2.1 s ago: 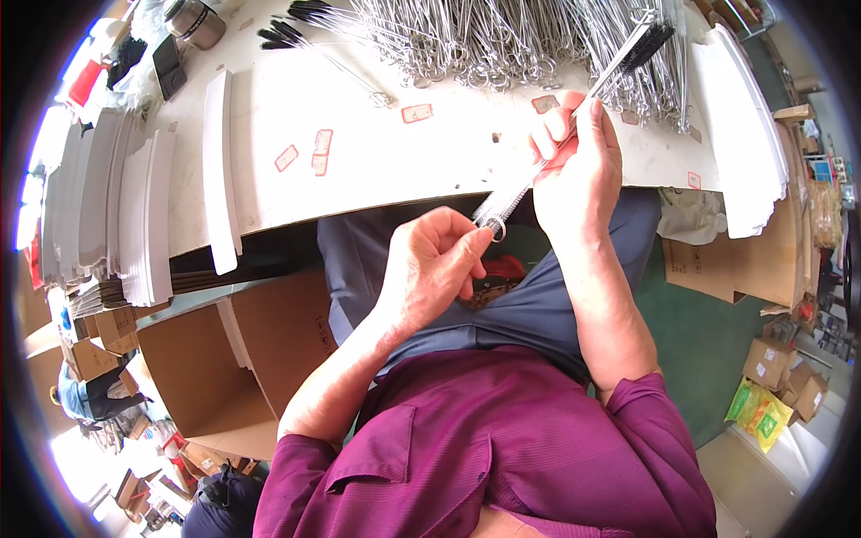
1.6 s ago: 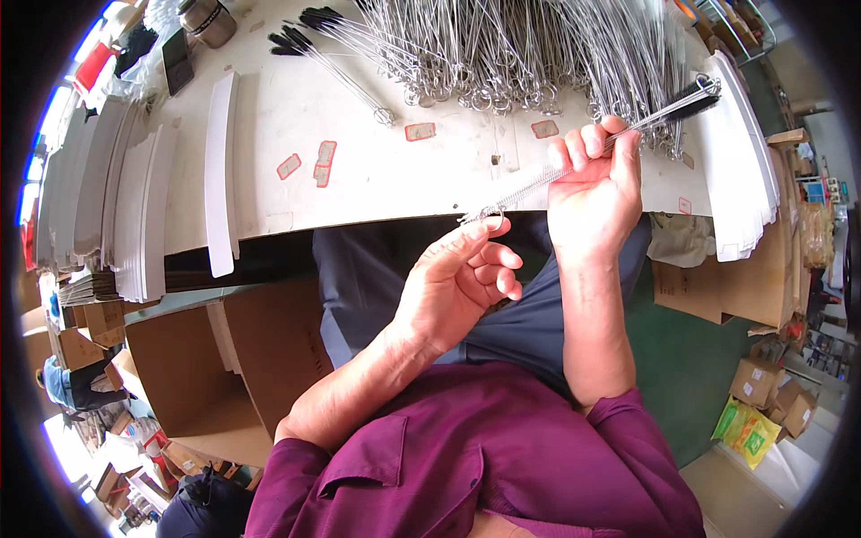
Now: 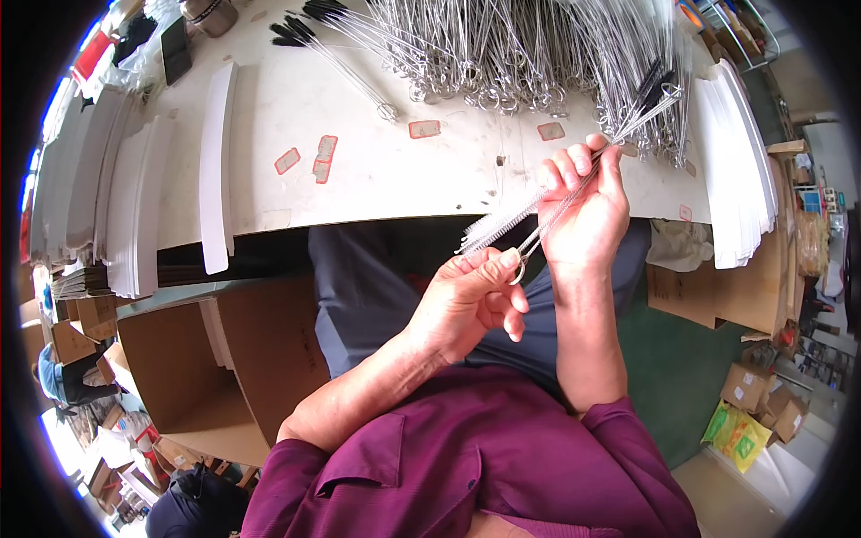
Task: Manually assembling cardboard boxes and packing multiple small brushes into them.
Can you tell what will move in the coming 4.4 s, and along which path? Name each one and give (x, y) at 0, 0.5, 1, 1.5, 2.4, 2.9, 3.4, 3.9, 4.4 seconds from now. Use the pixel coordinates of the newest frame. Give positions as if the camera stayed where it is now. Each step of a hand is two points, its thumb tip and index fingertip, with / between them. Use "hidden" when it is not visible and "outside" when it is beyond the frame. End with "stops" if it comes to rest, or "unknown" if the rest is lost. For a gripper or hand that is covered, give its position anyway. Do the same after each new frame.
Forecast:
bunch of wire brushes: (581, 172) (582, 176) (578, 168) (575, 134) (419, 224) (423, 261) (431, 272) (434, 252) (415, 246)
long white cardboard box: (215, 164) (215, 164) (215, 164) (215, 164) (221, 185) (214, 196) (207, 196) (216, 186) (274, 199)
left hand: (500, 252)/(507, 276) (483, 246)/(491, 253) (526, 267)/(526, 268) (320, 220)/(295, 205) (267, 212)/(277, 182) (250, 178)/(262, 161) (241, 190)/(259, 166) (265, 188)/(288, 166) (328, 206)/(358, 192)
right hand: (622, 145)/(593, 141) (626, 146)/(598, 141) (619, 140)/(594, 140) (590, 132)/(557, 150) (444, 243)/(451, 268) (441, 275)/(452, 282) (447, 280)/(461, 309) (461, 258)/(478, 291) (417, 247)/(416, 252)

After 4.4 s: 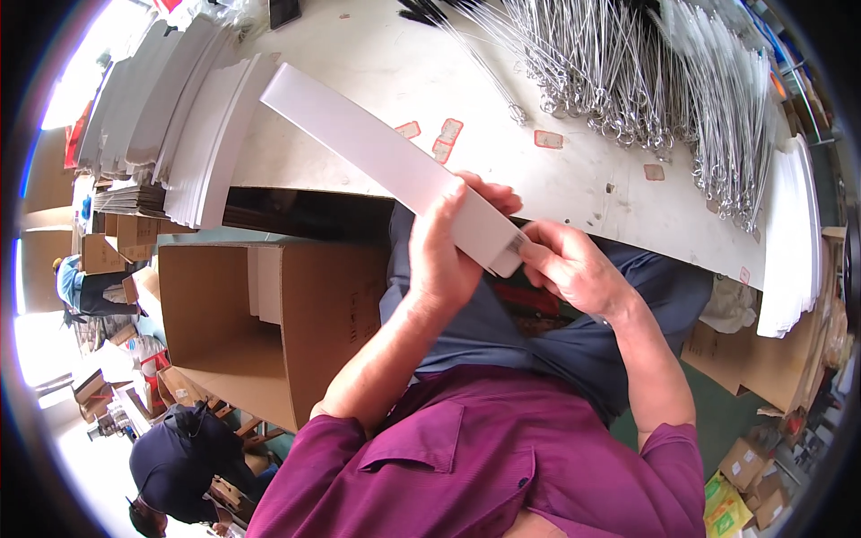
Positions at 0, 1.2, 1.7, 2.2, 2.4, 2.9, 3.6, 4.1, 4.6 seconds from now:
bunch of wire brushes: (518, 247) (571, 285) (588, 279) (555, 285) (554, 285) hidden hidden hidden hidden
long white cardboard box: (394, 164) (453, 316) (463, 318) (461, 319) (460, 320) (463, 321) (471, 322) (470, 321) (476, 318)
left hand: (451, 187)/(478, 182) (517, 319)/(523, 290) (511, 321)/(515, 281) (512, 315)/(509, 276) (514, 314)/(513, 275) (517, 315)/(515, 279) (520, 314)/(512, 270) (523, 316)/(516, 268) (543, 312)/(538, 256)
right hand: (521, 248)/(515, 253) (534, 301)/(554, 276) (619, 237)/(623, 238) (582, 257)/(567, 257) (574, 266)/(567, 261) (554, 284)/(552, 276) (541, 303)/(562, 258) (550, 304)/(540, 288) (566, 290)/(561, 261)

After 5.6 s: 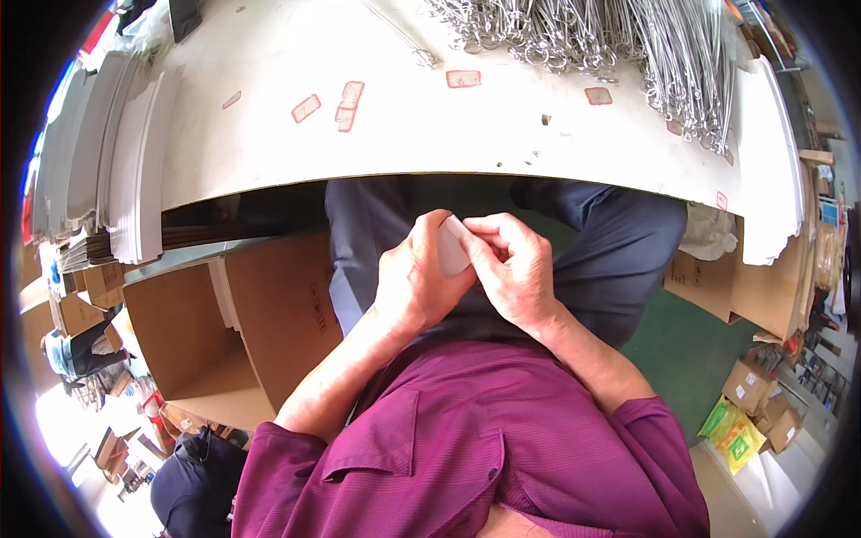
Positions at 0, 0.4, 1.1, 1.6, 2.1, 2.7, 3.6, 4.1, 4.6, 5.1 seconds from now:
long white cardboard box: (410, 289) (408, 289) (410, 290) (403, 298) (191, 178) (162, 180) (169, 171) (157, 169) stops
left hand: (475, 257)/(446, 214) (471, 265)/(452, 221) (466, 259)/(445, 217) (455, 273)/(435, 233) (194, 190)/(183, 186) (174, 160)/(161, 142) (175, 227)/(167, 240) (177, 215)/(177, 233) (220, 190)/(218, 181) (305, 124)/(307, 113)
right hand: (464, 240)/(468, 229) (478, 227)/(481, 237) (460, 258)/(458, 222) (481, 219)/(471, 194) (481, 139)/(479, 132) (477, 148)/(479, 142) (482, 145)/(482, 142) (480, 154)/(480, 147) (688, 179)/(701, 174) (735, 234)/(761, 221)

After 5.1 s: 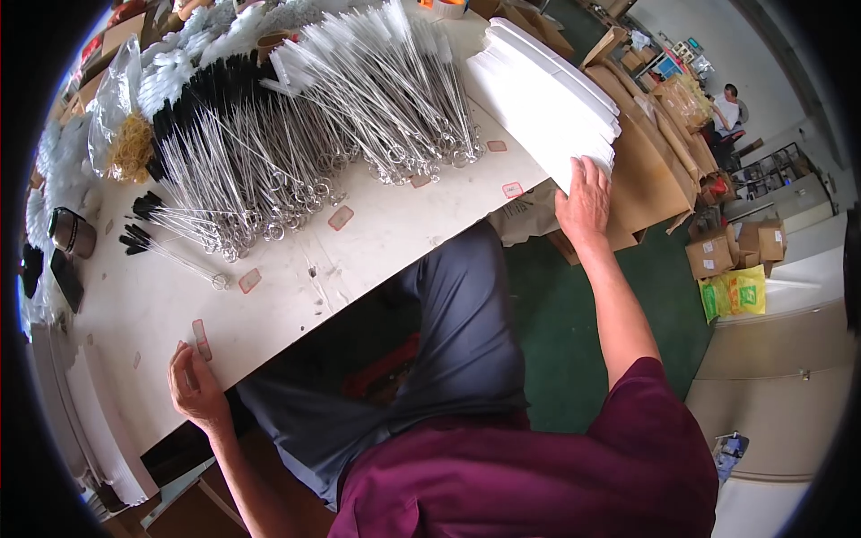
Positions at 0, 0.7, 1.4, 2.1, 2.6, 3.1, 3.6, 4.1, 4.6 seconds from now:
long white cardboard box: (535, 118) (536, 117) (294, 283) (265, 336) (267, 349) (268, 356) (266, 351) (275, 353) (279, 350)
left hand: (191, 357)/(187, 348) (195, 357)/(192, 351) (292, 374)/(272, 351) (309, 333)/(283, 283) (308, 336)/(287, 288) (317, 346)/(294, 298) (309, 344)/(288, 301) (314, 353)/(288, 307) (313, 356)/(285, 312)
right hand: (563, 190)/(576, 157) (574, 187)/(589, 154) (410, 296)/(382, 245) (365, 300)/(347, 259) (345, 305)/(348, 274) (339, 304)/(347, 309) (353, 306)/(350, 268) (353, 327)/(317, 286) (340, 330)/(307, 289)

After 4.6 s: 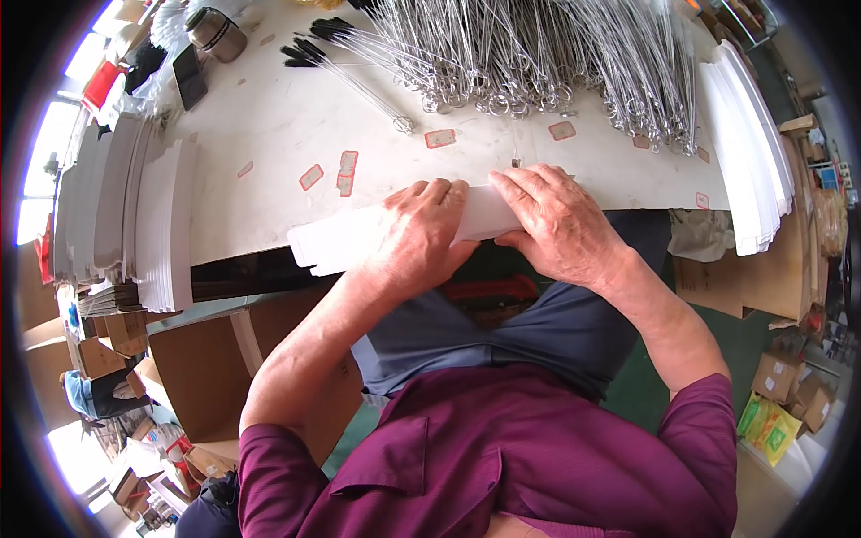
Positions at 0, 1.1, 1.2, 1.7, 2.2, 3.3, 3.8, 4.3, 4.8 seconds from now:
long white cardboard box: (428, 222) (442, 194) (444, 197) (448, 197) (442, 259) (421, 297) (429, 316) (424, 327) (426, 324)
left hand: (462, 245)/(461, 188) (444, 223)/(422, 166) (455, 232)/(429, 170) (374, 234)/(353, 180) (405, 300)/(400, 254) (455, 299)/(430, 256) (475, 303)/(450, 251) (478, 300)/(453, 249) (478, 294)/(463, 265)
right hand: (507, 233)/(500, 177) (506, 212)/(501, 157) (493, 228)/(494, 163) (540, 211)/(557, 144) (552, 224)/(530, 193) (503, 270)/(518, 236) (486, 274)/(487, 269) (474, 292)/(478, 291) (477, 289)/(481, 252)

